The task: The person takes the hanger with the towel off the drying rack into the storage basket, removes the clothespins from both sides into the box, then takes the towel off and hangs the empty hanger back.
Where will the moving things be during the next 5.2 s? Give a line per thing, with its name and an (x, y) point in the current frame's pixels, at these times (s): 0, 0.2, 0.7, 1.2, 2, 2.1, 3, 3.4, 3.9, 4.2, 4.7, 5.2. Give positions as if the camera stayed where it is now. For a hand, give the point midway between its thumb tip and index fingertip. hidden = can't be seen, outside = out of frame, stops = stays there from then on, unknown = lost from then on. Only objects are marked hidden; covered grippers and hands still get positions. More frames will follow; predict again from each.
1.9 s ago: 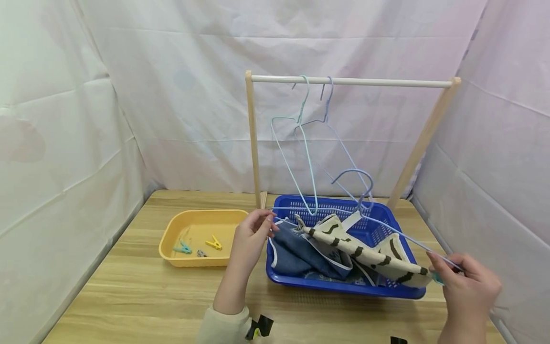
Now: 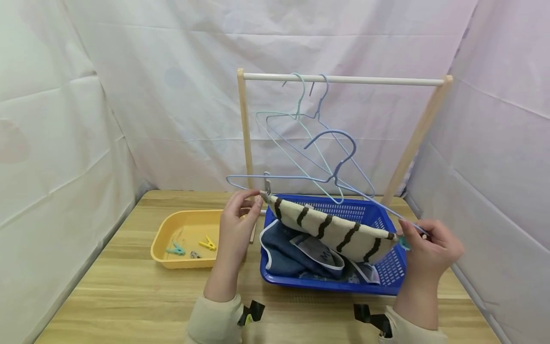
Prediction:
blue wire hanger: (333, 179) (332, 175) (330, 173) (328, 171) (325, 165) (324, 165) (329, 170) (330, 170) (333, 169) (331, 172) (323, 174) (316, 177)
gray clothespin: (267, 186) (264, 190) (261, 199) (260, 206) (260, 206) (261, 207) (256, 212) (251, 213) (234, 214) (227, 217) (221, 225) (216, 232)
teal clothespin: (403, 243) (401, 239) (398, 241) (401, 238) (405, 227) (405, 226) (407, 224) (407, 225) (409, 226) (409, 227) (409, 225) (404, 224)
left hand: (260, 197) (260, 197) (257, 202) (261, 208) (255, 211) (255, 213) (247, 220) (239, 220) (222, 221) (218, 222) (215, 228) (215, 235)
right hand: (409, 224) (406, 220) (402, 222) (403, 219) (405, 208) (406, 207) (408, 205) (408, 206) (409, 206) (409, 208) (406, 207) (399, 207)

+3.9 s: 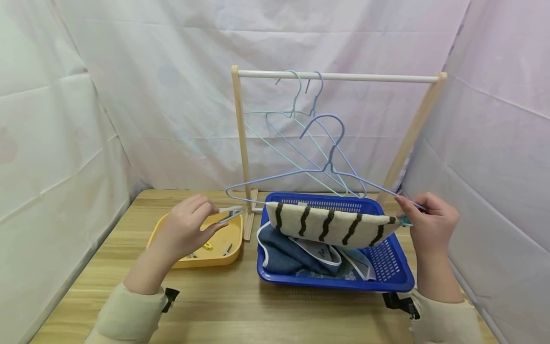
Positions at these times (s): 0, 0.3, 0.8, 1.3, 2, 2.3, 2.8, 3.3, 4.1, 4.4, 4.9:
blue wire hanger: (329, 166) (327, 169) (320, 171) (313, 174) (310, 178) stops
cream towel with dark stripes: (333, 225) (333, 226) (330, 227) (327, 229) stops
gray clothespin: (231, 212) (224, 215) (218, 224) (213, 231) (215, 245) (215, 245) (221, 241) stops
left hand: (219, 220) (215, 220) (212, 227) (212, 233) (214, 249) (213, 247) (216, 228) (226, 217) (237, 217) (237, 210) (241, 201)
right hand: (404, 202) (405, 203) (401, 203) (395, 203) (391, 205) stops

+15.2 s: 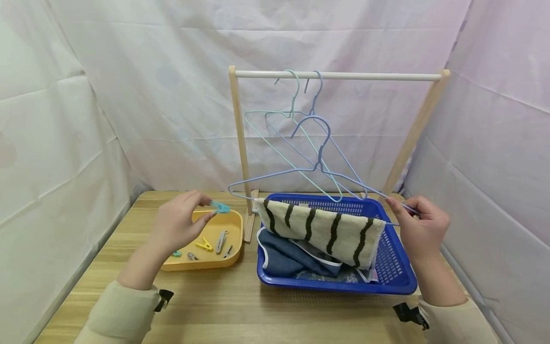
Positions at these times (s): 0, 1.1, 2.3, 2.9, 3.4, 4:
blue wire hanger: (319, 165) (318, 165) (317, 166) (320, 164) (326, 164) (332, 162)
teal clothespin: (220, 206) (195, 220) (188, 233) (195, 240) (195, 240) hidden
left hand: (210, 211) (190, 219) (184, 234) (191, 226) (209, 218) (239, 213)
right hand: (396, 205) (396, 206) (395, 206) (397, 205) (407, 206) (414, 206)

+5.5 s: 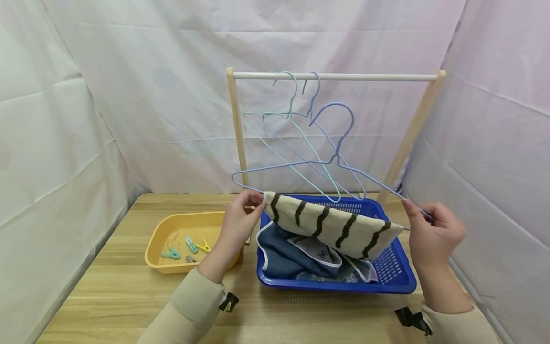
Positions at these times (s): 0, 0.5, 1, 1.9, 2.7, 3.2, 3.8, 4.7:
blue wire hanger: (336, 158) (345, 152) (351, 149) (375, 145) (400, 136) (402, 130) (411, 123) (425, 93)
cream towel with dark stripes: (332, 225) (335, 223) (335, 221) (327, 216) (332, 209) (332, 207) (333, 200) (336, 189)
left hand: (265, 203) (269, 205) (272, 209) (266, 215) (266, 216) (268, 220) stops
right hand: (413, 210) (417, 209) (422, 209) (446, 213) (476, 207) (475, 204) (473, 207) (484, 181)

